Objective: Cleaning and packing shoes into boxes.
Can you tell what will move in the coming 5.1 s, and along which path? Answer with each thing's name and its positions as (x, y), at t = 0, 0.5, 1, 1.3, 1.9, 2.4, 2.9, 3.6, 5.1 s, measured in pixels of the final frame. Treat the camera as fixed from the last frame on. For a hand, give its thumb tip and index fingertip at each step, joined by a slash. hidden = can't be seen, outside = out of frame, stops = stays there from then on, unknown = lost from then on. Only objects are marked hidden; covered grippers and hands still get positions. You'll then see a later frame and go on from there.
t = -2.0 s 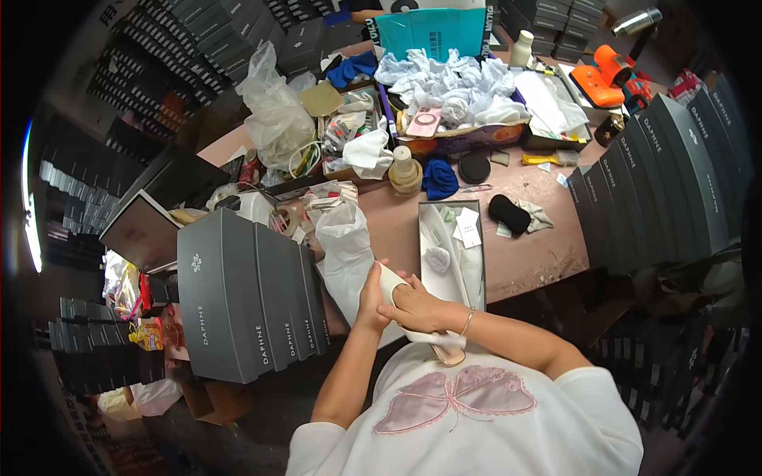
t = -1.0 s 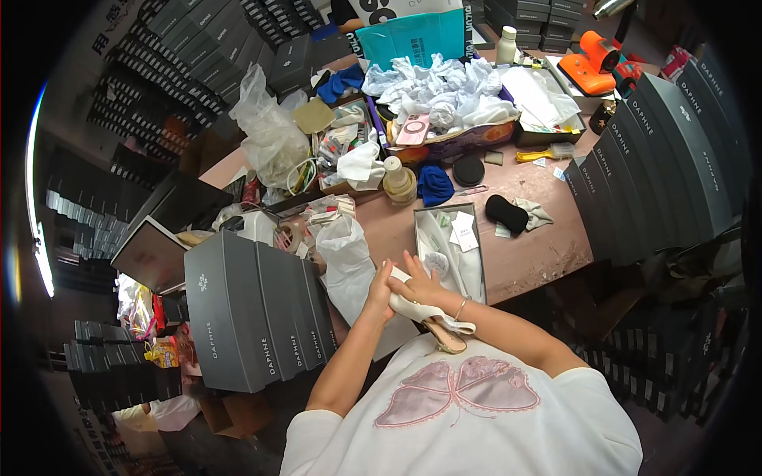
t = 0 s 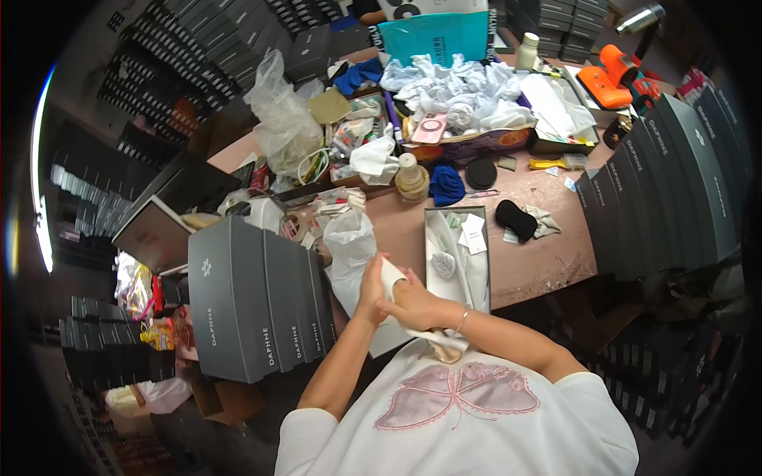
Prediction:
white pointed slingback shoe: (407, 305) (405, 311) (399, 303) (403, 298) (415, 293) (442, 310) (424, 292) (422, 296) (401, 304)
crumpled white paper wad: (442, 264) (442, 264) (434, 278) (466, 247) (452, 251) (438, 254) stops
left hand: (374, 256)/(386, 257) (385, 297)/(391, 289) (402, 318)/(410, 296) (412, 323)/(395, 286) (421, 301)/(426, 297) (443, 322)/(447, 314) (427, 314)/(420, 279) (403, 263)/(423, 254) (407, 328)/(428, 310)
right hand: (378, 312)/(397, 303) (427, 295)/(419, 279) (433, 289)/(430, 266) (460, 259)/(466, 236) (434, 256)/(418, 231) (442, 289)/(420, 278) (440, 262)/(431, 250) (411, 308)/(409, 285) (450, 263)/(448, 237)

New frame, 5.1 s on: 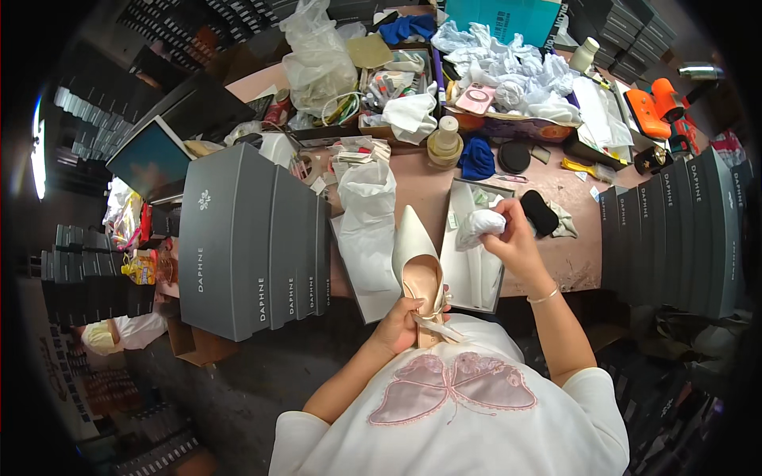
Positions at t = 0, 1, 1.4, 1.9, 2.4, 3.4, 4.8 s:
white pointed slingback shoe: (419, 274) (418, 277) (425, 276) (431, 268) (381, 234) stops
white pointed slingback shoe: hidden hidden hidden hidden hidden (490, 257) (526, 263)
crumpled white paper wad: (481, 227) (420, 264) (425, 267) (431, 260) hidden hidden hidden
white fabric shoe bag: (473, 268) (473, 268) (473, 268) (473, 268) (478, 256) (503, 255) (477, 164)
white paper tags: (498, 215) (498, 215) (498, 215) (498, 215) (476, 219) hidden hidden
left hand: (418, 300)/(440, 285) (419, 293)/(439, 283) (426, 297)/(449, 292) (427, 289)/(444, 284) (465, 242)/(462, 221) (464, 235)/(481, 239) (331, 141)/(373, 119)
right hand: (477, 240)/(482, 214) (420, 267)/(427, 240) (428, 270)/(434, 236) (440, 263)/(441, 241) (474, 258)/(477, 229) (500, 233)/(494, 220) (533, 271)/(535, 262)

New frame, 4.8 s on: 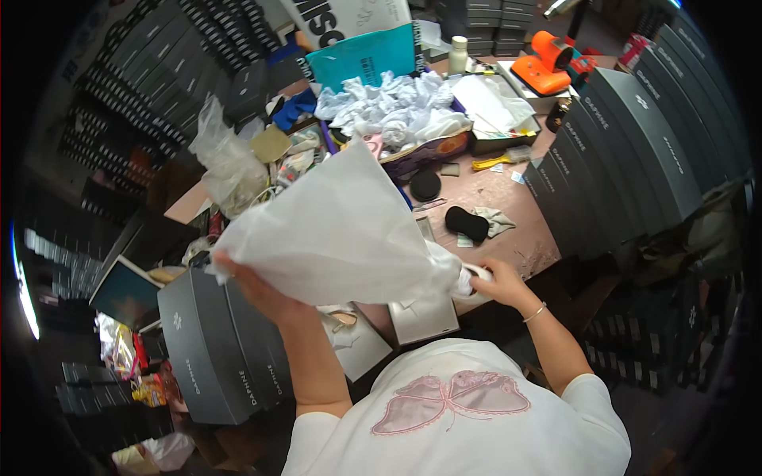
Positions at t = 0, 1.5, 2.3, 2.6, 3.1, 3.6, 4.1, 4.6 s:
white pointed slingback shoe: (467, 276) (371, 319) (377, 329) (377, 331) (380, 319) (381, 325) (389, 327) (389, 322)
white fabric shoe bag: (333, 236) (427, 280) stops
crumpled white paper wad: (461, 283) hidden (394, 284) (394, 284) (394, 284) (394, 284) (394, 284) hidden
left hand: (236, 258)/(262, 227) (379, 353)/(384, 327) (342, 290)/(350, 291) (352, 290)/(356, 280) (351, 279)/(356, 272) (358, 285)/(360, 275) (370, 282)/(369, 266) (353, 276)/(363, 264)
right hand: (475, 281)/(476, 270) (392, 291)/(388, 271) (344, 331)/(367, 327) (381, 373)/(376, 352) (359, 342)/(364, 310) (394, 356)/(384, 336) (398, 372)/(391, 342) (396, 334)/(387, 314)

